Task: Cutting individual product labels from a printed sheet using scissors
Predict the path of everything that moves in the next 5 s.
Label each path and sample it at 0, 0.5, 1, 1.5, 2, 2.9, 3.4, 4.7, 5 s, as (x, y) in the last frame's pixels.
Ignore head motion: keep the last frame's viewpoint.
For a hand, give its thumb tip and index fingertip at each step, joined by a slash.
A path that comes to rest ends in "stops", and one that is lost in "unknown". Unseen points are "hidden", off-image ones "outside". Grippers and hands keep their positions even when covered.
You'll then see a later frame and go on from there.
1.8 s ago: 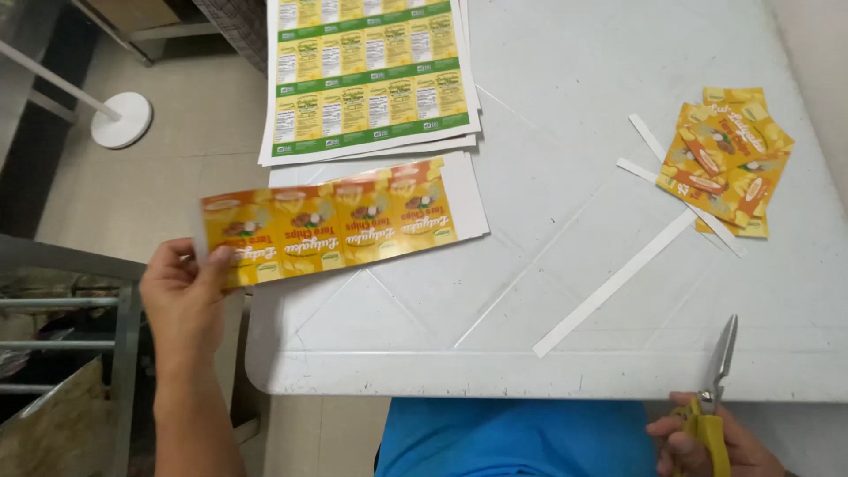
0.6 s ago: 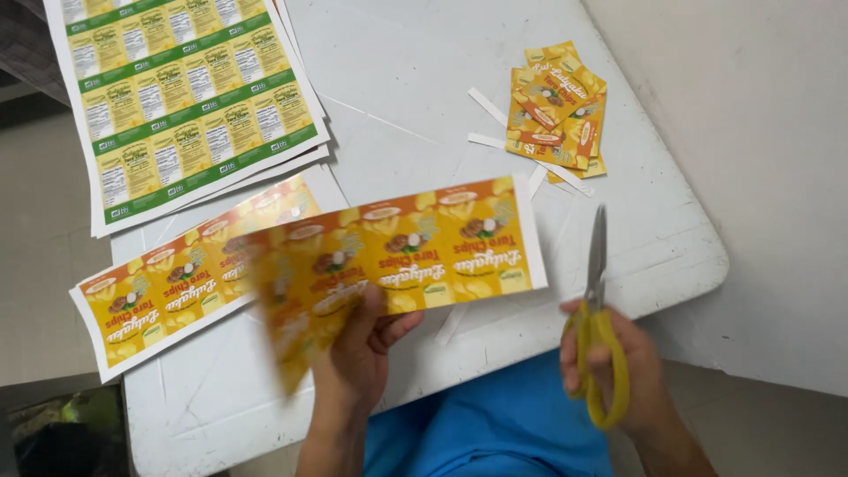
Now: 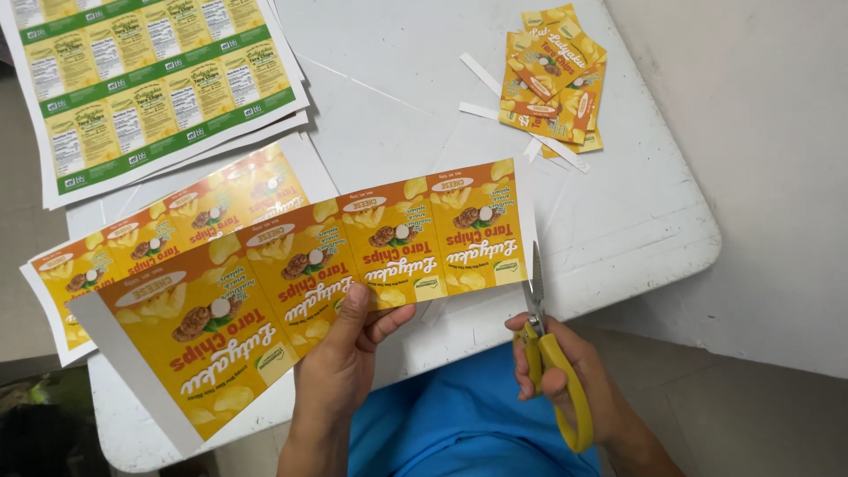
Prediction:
yellow taro chips label strip: (331, 262) (335, 267) (332, 272) (331, 274) (330, 275) (330, 275) (330, 275) (334, 291) (334, 293)
left hand: (360, 288)/(327, 249) (361, 296)/(330, 256) (360, 301)/(326, 260) (358, 303)/(318, 262) (359, 304)/(318, 264) (358, 305)/(318, 264) (358, 306)/(317, 266) (362, 319)/(326, 282) (363, 321)/(327, 282)
right hand: (559, 378)/(507, 327) (560, 383)/(503, 329) (558, 383)/(503, 330) (557, 383)/(502, 331) (555, 384)/(503, 331) (541, 377)/(502, 335) (533, 380)/(503, 335) (518, 369)/(501, 331) (532, 376)/(500, 336)

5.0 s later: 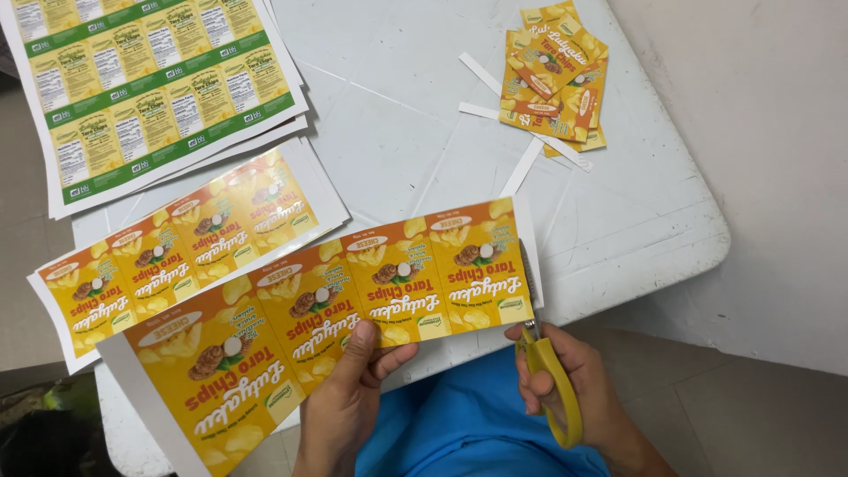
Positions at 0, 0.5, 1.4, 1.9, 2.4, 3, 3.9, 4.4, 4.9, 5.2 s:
yellow-handled scissors: (535, 339) (544, 342) (543, 342) (542, 344) (543, 342) (539, 338) (507, 357) (500, 349) stops
yellow taro chips label strip: (338, 298) (349, 311) (347, 319) (346, 322) (349, 327) (347, 324) (337, 257) (369, 272) stops
left hand: (367, 325)/(330, 287) (376, 340)/(345, 301) (376, 346)/(346, 304) (374, 350)/(349, 313) (375, 356)/(342, 315) (374, 355)/(347, 312) (375, 278)/(354, 245) (402, 293)/(383, 257) stops
right hand: (538, 380)/(506, 339) (547, 378)/(522, 364) (545, 379)/(518, 362) (543, 379)/(520, 372) (541, 375)/(516, 360) (531, 367)/(528, 368) (527, 413)/(475, 347) (517, 400)/(467, 341) stops

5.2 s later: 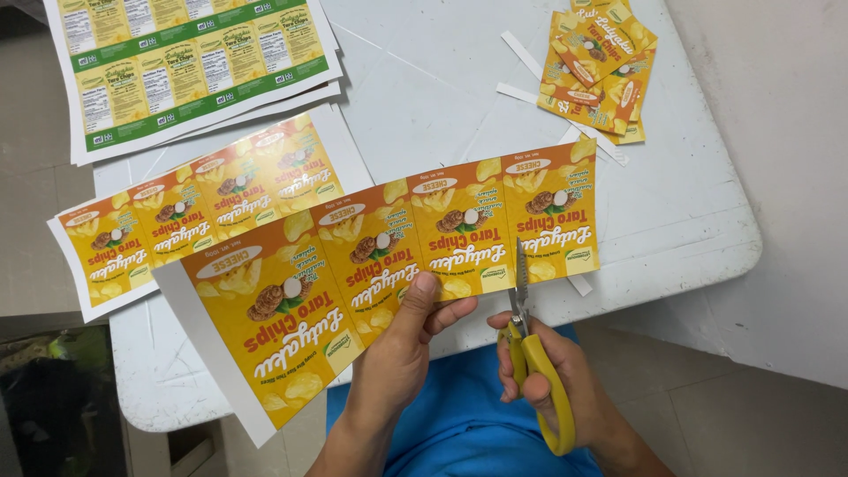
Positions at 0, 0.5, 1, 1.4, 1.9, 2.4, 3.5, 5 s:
yellow-handled scissors: (523, 333) (523, 333) (524, 332) (522, 330) (528, 328) (528, 326) (537, 331) (573, 254)
yellow taro chips label strip: (398, 246) (398, 247) (397, 247) (397, 247) (412, 263) (412, 262) (418, 282) (415, 263)
left hand: (428, 273)/(409, 236) (428, 274)/(411, 239) (428, 274)/(407, 236) (427, 274)/(408, 237) (439, 289)/(440, 261) (440, 289)/(438, 259) (449, 306)/(448, 279) (431, 297)/(424, 276)
right hand: (538, 387)/(487, 322) (533, 388)/(489, 327) (522, 382)/(493, 330) (520, 381)/(491, 328) (537, 378)/(493, 325) (526, 375)/(493, 325) (536, 375)/(515, 364) (522, 293)/(536, 266)

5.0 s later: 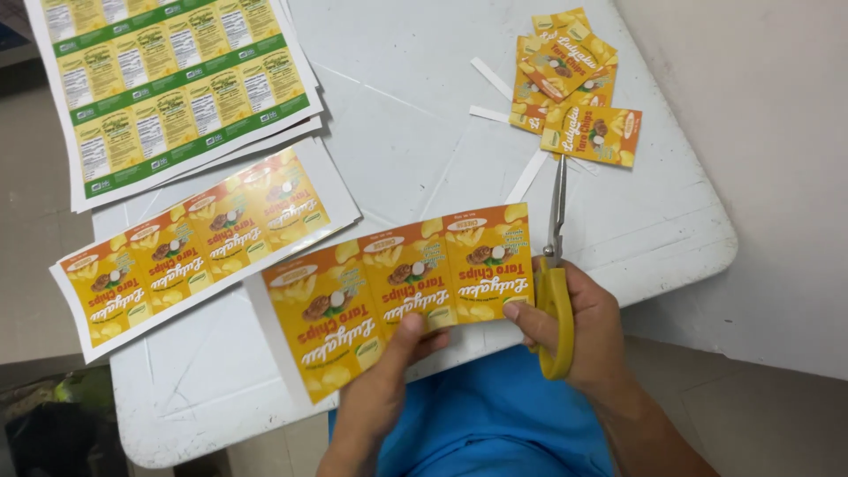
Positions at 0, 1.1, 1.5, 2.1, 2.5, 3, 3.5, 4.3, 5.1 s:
yellow-handled scissors: (553, 265) (502, 346) (504, 344) (503, 344) (502, 343) (503, 341) (510, 340) (510, 339) (523, 342)
yellow taro chips label strip: (401, 285) (425, 252) (424, 254) (424, 256) (422, 256) (422, 254) (443, 271) (441, 272) (461, 287)
left hand: (417, 317)/(412, 297) (435, 293)/(455, 289) (437, 296)/(456, 290) (434, 296)/(453, 283) (433, 296)/(451, 281) (431, 296)/(453, 283) (447, 314)/(464, 301) (448, 313)/(464, 299) (462, 334)/(456, 296)
right hand: (507, 307)/(520, 279) (522, 400)/(471, 343) (523, 398)/(470, 335) (519, 396)/(473, 345) (514, 397)/(475, 347) (497, 392)/(477, 348) (523, 395)/(497, 382) (514, 395)/(501, 379) (527, 387)/(505, 379)

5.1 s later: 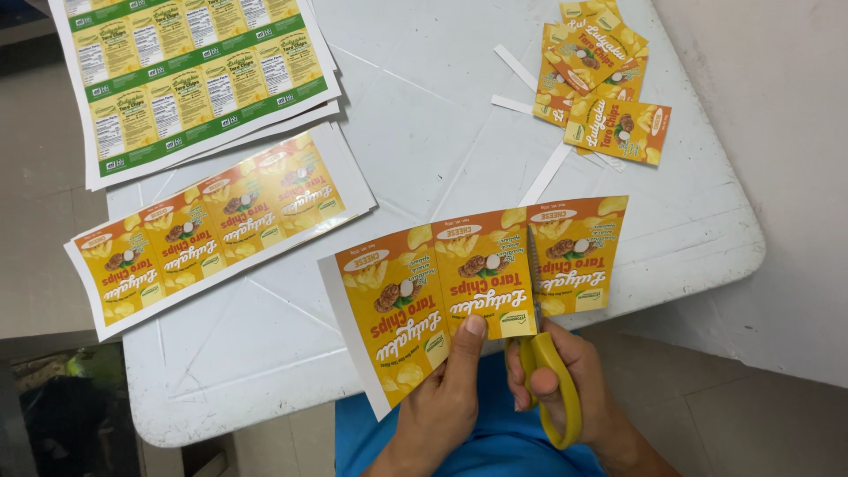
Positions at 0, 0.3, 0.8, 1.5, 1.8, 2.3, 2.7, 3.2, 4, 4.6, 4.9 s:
yellow-handled scissors: (539, 337) (537, 338) (545, 327) (552, 278) (593, 264) (516, 347) (513, 335) stops
yellow taro chips label strip: (477, 278) (478, 279) (448, 291) (439, 269) (467, 267) (476, 208) (484, 218) (488, 222) stops
single yellow taro chips label: hidden hidden (567, 255) (582, 215) stops
left hand: (477, 326)/(471, 287) (479, 327)/(472, 288) (483, 326)/(475, 291) (474, 298)/(463, 272) (449, 307)/(448, 293) (457, 265)/(469, 255) (464, 271)/(469, 262) (468, 273)/(475, 267) (470, 278)/(478, 273) stops
right hand: (543, 383)/(517, 373) (539, 381)/(518, 375) (549, 369)/(521, 369) (521, 310)/(521, 305) (543, 303)/(553, 264) (531, 402)/(484, 338) (532, 388)/(480, 333) (534, 385)/(479, 336) (530, 390)/(481, 354) (528, 389)/(483, 347) (524, 390)/(488, 353)

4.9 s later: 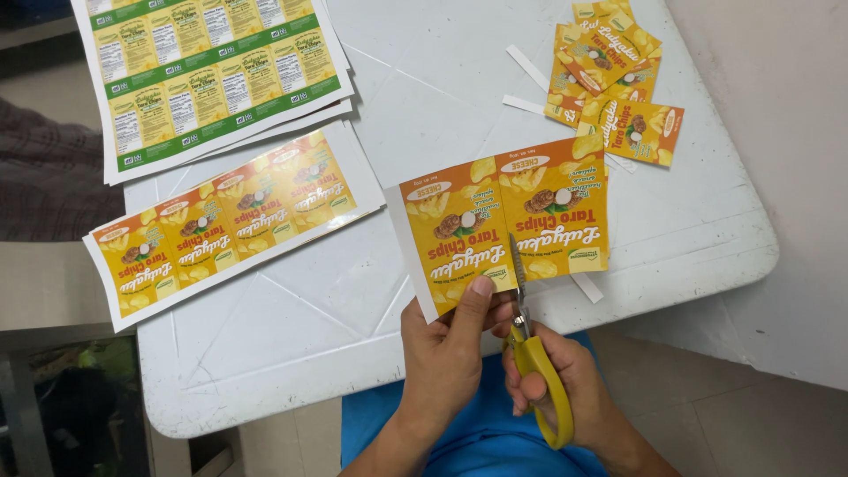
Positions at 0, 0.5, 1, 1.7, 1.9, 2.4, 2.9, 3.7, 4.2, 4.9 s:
yellow-handled scissors: (525, 334) (532, 335) (532, 335) (542, 336) (542, 340) (543, 341) (554, 340) (553, 325) (581, 305) (545, 337)
yellow taro chips label strip: (501, 223) (513, 235) (513, 241) (526, 266) (529, 270) (527, 270) (497, 288) (496, 277) (505, 359) (440, 200)
single yellow taro chips label: hidden hidden hidden hidden hidden hidden (578, 263) (669, 141) stops
left hand: (483, 277)/(488, 269) (464, 271)/(474, 264) (464, 276)/(473, 268) (477, 294)/(487, 289) (480, 300)/(490, 290) (479, 299)/(492, 293) (489, 310)/(501, 303) (492, 294)/(501, 289) (463, 371)/(475, 355) (446, 246)/(455, 227)
right hand: (534, 389)/(497, 352) (547, 388)/(497, 333) (543, 388)/(497, 337) (554, 390)/(517, 368) (551, 387)/(512, 360) (544, 386)/(510, 351) (552, 377)/(525, 367) (539, 343)/(520, 343) (534, 368)/(556, 295) (572, 399)/(506, 327)

